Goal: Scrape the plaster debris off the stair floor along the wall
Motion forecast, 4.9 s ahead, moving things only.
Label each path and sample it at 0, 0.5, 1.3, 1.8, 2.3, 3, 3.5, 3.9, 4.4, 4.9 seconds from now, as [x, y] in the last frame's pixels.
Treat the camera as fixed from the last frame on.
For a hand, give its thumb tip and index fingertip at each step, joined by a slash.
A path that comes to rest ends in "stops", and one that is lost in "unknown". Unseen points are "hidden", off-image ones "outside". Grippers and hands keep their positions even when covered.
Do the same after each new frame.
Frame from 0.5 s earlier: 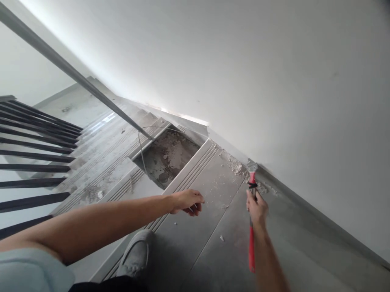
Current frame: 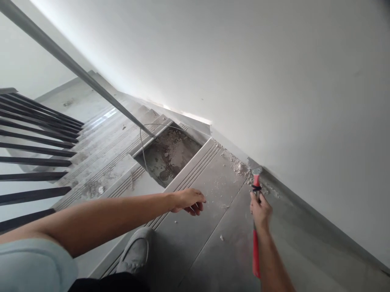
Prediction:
red-handled scraper: [257, 213] [246, 200] [256, 210] [241, 201] [232, 197] [228, 178] [220, 175] [222, 180] [222, 183] [217, 182]
left hand: [207, 201]/[205, 202] [215, 204]/[212, 206] [257, 186]/[255, 188] [249, 178]/[245, 180] [240, 173]/[237, 175] [230, 158]/[227, 161] [223, 151]/[220, 155] [226, 158]/[224, 160] [225, 155]/[222, 158] [225, 157]/[222, 161]
right hand: [247, 187]/[246, 187] [243, 183]/[242, 183] [251, 223]/[251, 234] [242, 214]/[241, 223] unknown

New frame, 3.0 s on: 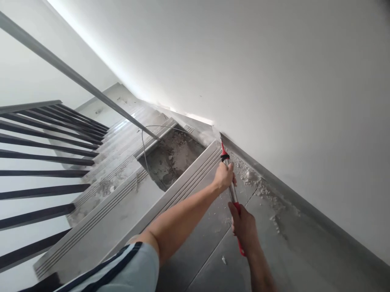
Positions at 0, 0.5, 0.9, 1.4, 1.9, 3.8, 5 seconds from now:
red-handled scraper: [232, 190] [222, 186] [225, 192] [224, 195] [219, 194] [276, 248] [299, 265]
left hand: [234, 166]/[231, 170] [226, 158]/[223, 162] [230, 166]/[227, 168] [228, 162]/[224, 165] [228, 164]/[225, 169] [279, 206]/[276, 212] unknown
right hand: [230, 208]/[230, 217] [221, 197]/[221, 208] [220, 206]/[219, 219] [219, 202]/[219, 213] [214, 202]/[214, 215] unknown

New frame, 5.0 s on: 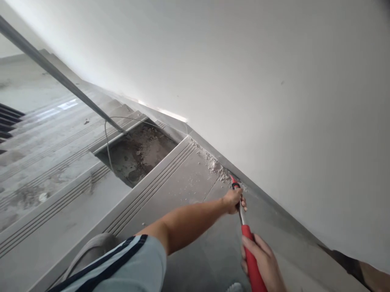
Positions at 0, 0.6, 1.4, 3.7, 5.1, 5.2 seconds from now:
red-handled scraper: [243, 217] [218, 202] [210, 193] [200, 187] [187, 178] [182, 173]
right hand: [241, 236]/[245, 250] [211, 216]/[216, 229] [208, 212]/[211, 224] [188, 198]/[191, 210] [170, 181]/[173, 192] [168, 180]/[170, 189]

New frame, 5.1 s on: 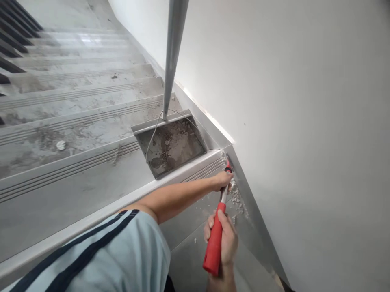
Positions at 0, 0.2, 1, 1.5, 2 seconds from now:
red-handled scraper: [223, 199] [219, 192] [217, 189] [228, 199] [222, 200]
right hand: [220, 206]/[216, 214] [218, 204]/[215, 211] [217, 202]/[216, 211] [222, 209]/[220, 217] [222, 213]/[220, 221]

